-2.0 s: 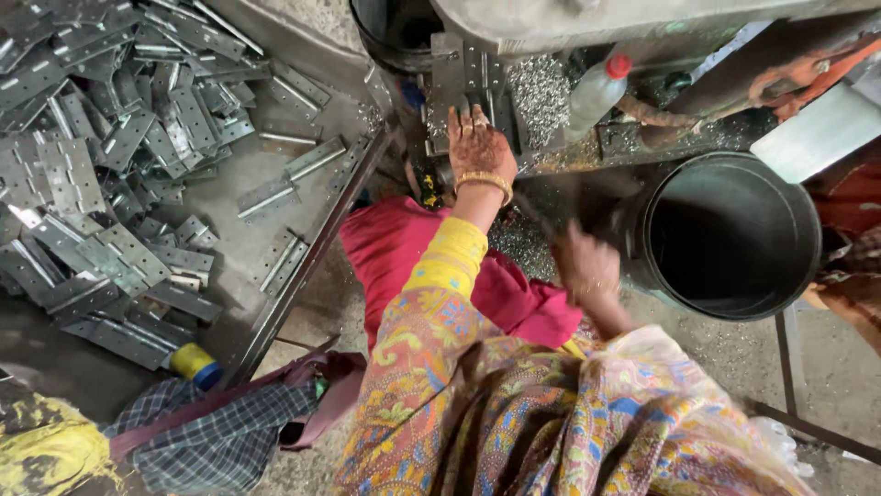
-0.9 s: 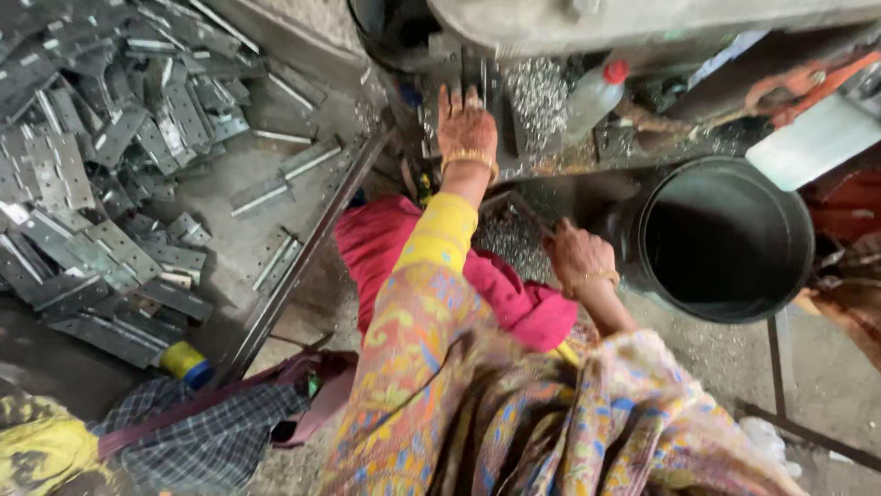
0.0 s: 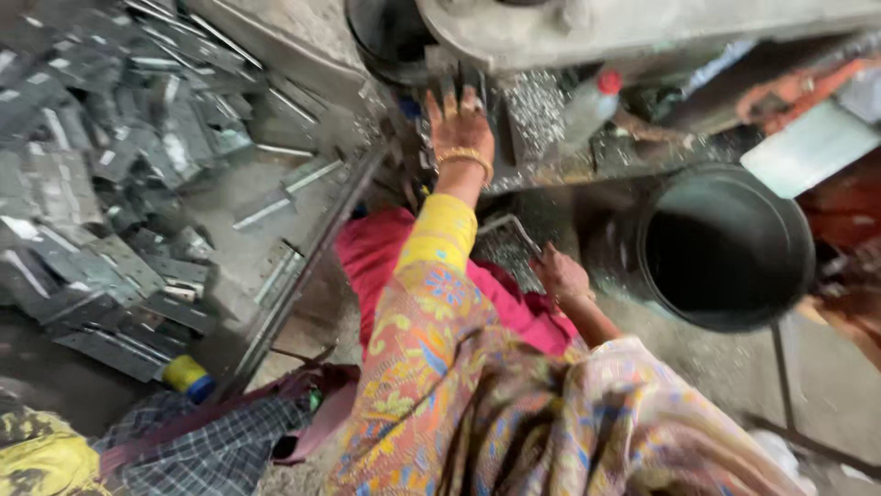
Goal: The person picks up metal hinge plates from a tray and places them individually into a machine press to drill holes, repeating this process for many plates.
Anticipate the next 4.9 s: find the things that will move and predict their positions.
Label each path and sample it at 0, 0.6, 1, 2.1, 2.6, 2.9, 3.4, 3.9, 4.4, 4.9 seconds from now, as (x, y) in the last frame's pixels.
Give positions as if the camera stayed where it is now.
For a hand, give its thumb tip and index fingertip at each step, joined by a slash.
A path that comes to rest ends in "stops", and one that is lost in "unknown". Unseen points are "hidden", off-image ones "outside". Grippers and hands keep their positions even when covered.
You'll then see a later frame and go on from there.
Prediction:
steel hinge plate: (475, 85) (479, 119) (482, 139) (476, 122) (477, 109) (482, 116) (478, 92) stops
steel hinge plate: (311, 174) (311, 174) (311, 174) (311, 174) (311, 174) (311, 174) (311, 174) (316, 182) (445, 149) (469, 138)
left hand: (474, 114)/(471, 97) (501, 125)/(495, 111) (483, 172)/(475, 163) (483, 159)/(476, 151) (483, 150)/(479, 152) (477, 148)/(473, 146) (483, 122)/(480, 121) (301, 184)/(295, 171) (453, 169)/(449, 141) (487, 159)/(482, 153)
right hand: (532, 262)/(548, 253) (531, 253)/(552, 231) (548, 245)/(559, 235) (535, 266)/(551, 258) (535, 268)/(553, 266) (537, 268)/(553, 261) (533, 268)/(549, 260) (540, 270)/(556, 264) (551, 250)/(561, 243) (543, 264)/(557, 252)

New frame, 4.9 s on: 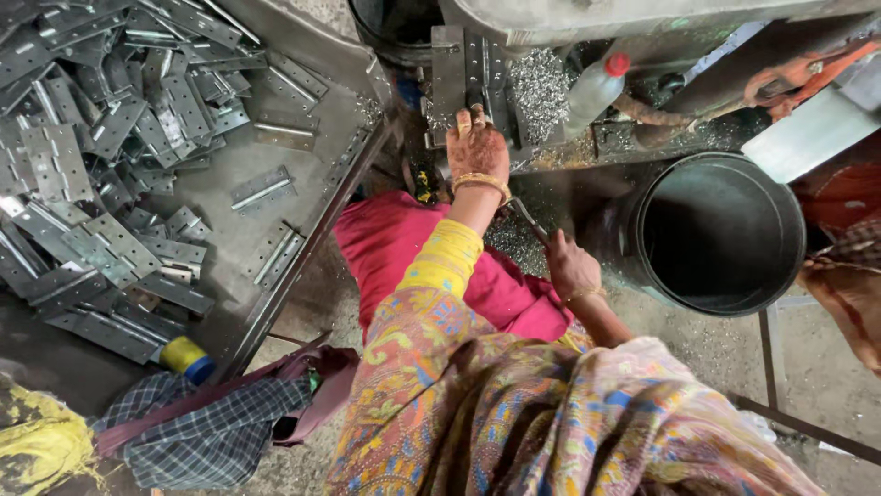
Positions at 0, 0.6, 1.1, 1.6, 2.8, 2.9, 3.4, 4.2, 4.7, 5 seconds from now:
bent metal lever handle: (523, 212) (528, 218) (514, 221) (517, 222) (525, 214) (521, 211) (520, 209) (523, 206) (521, 212) (583, 210)
steel hinge plate: (479, 114) (489, 112) (480, 86) (483, 86) (494, 105) (489, 104) (479, 80) (492, 70) stops
steel hinge plate: (348, 156) (348, 156) (348, 156) (348, 156) (348, 156) (348, 156) (348, 156) (348, 152) (347, 151) (465, 165)
left hand: (492, 138)/(486, 132) (487, 135)/(484, 129) (478, 121)/(475, 109) (478, 108)/(476, 95) (493, 146)/(485, 140) (488, 144)/(482, 138) (483, 127)/(478, 127) (384, 155)/(362, 132) (336, 157)/(331, 137) (451, 176)/(445, 145)
right hand: (545, 248)/(558, 237) (551, 254)/(567, 247) (536, 253)/(548, 244) (533, 262)/(547, 250) (543, 260)/(555, 247) (551, 259)/(564, 247) (550, 257)/(562, 242) (550, 252)/(563, 241) (551, 253)/(559, 245) (503, 216)/(523, 176)

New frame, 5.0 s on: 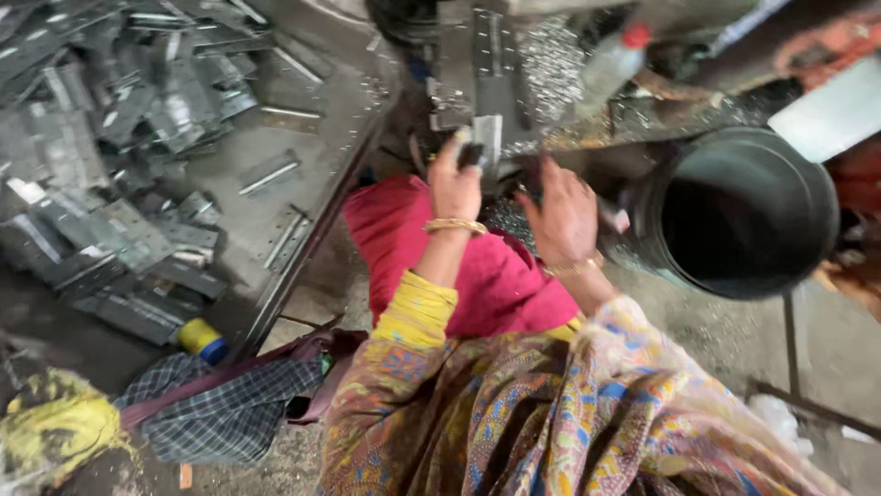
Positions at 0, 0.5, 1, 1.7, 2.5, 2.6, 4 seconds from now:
bent metal lever handle: (600, 204) (600, 204) (570, 197) (543, 190) (538, 199) (542, 190) (558, 200)
steel hinge plate: (485, 143) (512, 122) (540, 129) (514, 76) (510, 69) (515, 56) (514, 90)
left hand: (472, 160)/(467, 129) (490, 133)/(485, 103) (498, 136)/(493, 111) (514, 109)/(503, 94) (513, 98)/(510, 86) (510, 98)/(506, 91) (521, 118)/(513, 115)
right hand: (523, 202)/(545, 161) (528, 157)/(541, 112) (546, 158)/(555, 167) (561, 234)/(576, 228) (557, 237)/(572, 231) (561, 239)/(577, 233) (574, 231)/(587, 218)

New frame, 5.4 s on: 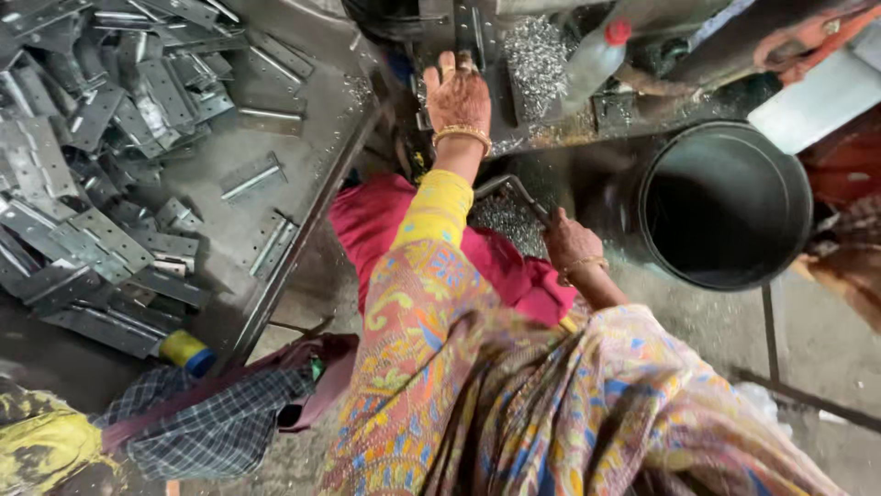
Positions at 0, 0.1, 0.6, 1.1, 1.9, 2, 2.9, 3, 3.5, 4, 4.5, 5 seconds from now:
steel hinge plate: (252, 179) (252, 179) (279, 165) (303, 151) (485, 90) (486, 95) (484, 62) (483, 42) (490, 50) (486, 73) (482, 95) (488, 63)
left hand: (473, 83)/(468, 82) (476, 89)/(471, 86) (278, 176)/(261, 146) (300, 162)/(291, 140) (486, 100)/(477, 92) (489, 111)/(482, 103) (481, 96)/(477, 86) (484, 98)/(480, 89) (485, 82)/(481, 62) (510, 115)/(516, 94) (485, 137)/(477, 135) (493, 109)/(487, 107)
right hand: (545, 232)/(560, 225) (550, 225)/(565, 219) (554, 237)/(563, 229) (552, 227)/(557, 217) (558, 215)/(567, 193) (546, 218)/(559, 211) (547, 225)/(561, 218) (544, 226)/(559, 219) (536, 236)/(552, 227) (544, 220)/(560, 206) (555, 211)/(563, 203) (550, 228)/(565, 221)

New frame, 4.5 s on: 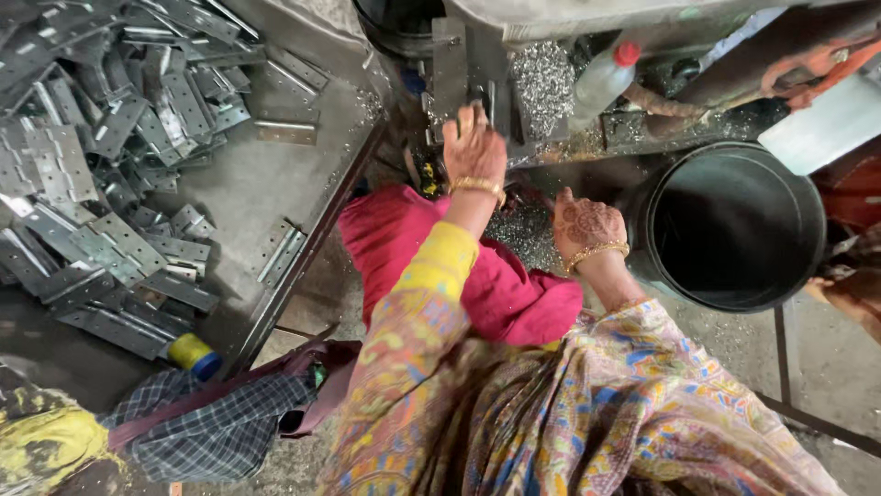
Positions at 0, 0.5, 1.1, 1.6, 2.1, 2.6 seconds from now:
steel hinge plate: (489, 107) (494, 77) (499, 72) (490, 51) (485, 58) (493, 56)
left hand: (492, 147)/(484, 145) (499, 121)/(494, 118) (501, 127)/(495, 115) (488, 122)/(482, 107) (483, 100)/(479, 80) (488, 111)/(482, 84)
right hand: (561, 220)/(569, 213) (556, 237)/(572, 231) (552, 234)/(567, 233) (543, 233)/(559, 227) (540, 243)/(557, 227) (542, 243)/(557, 232)

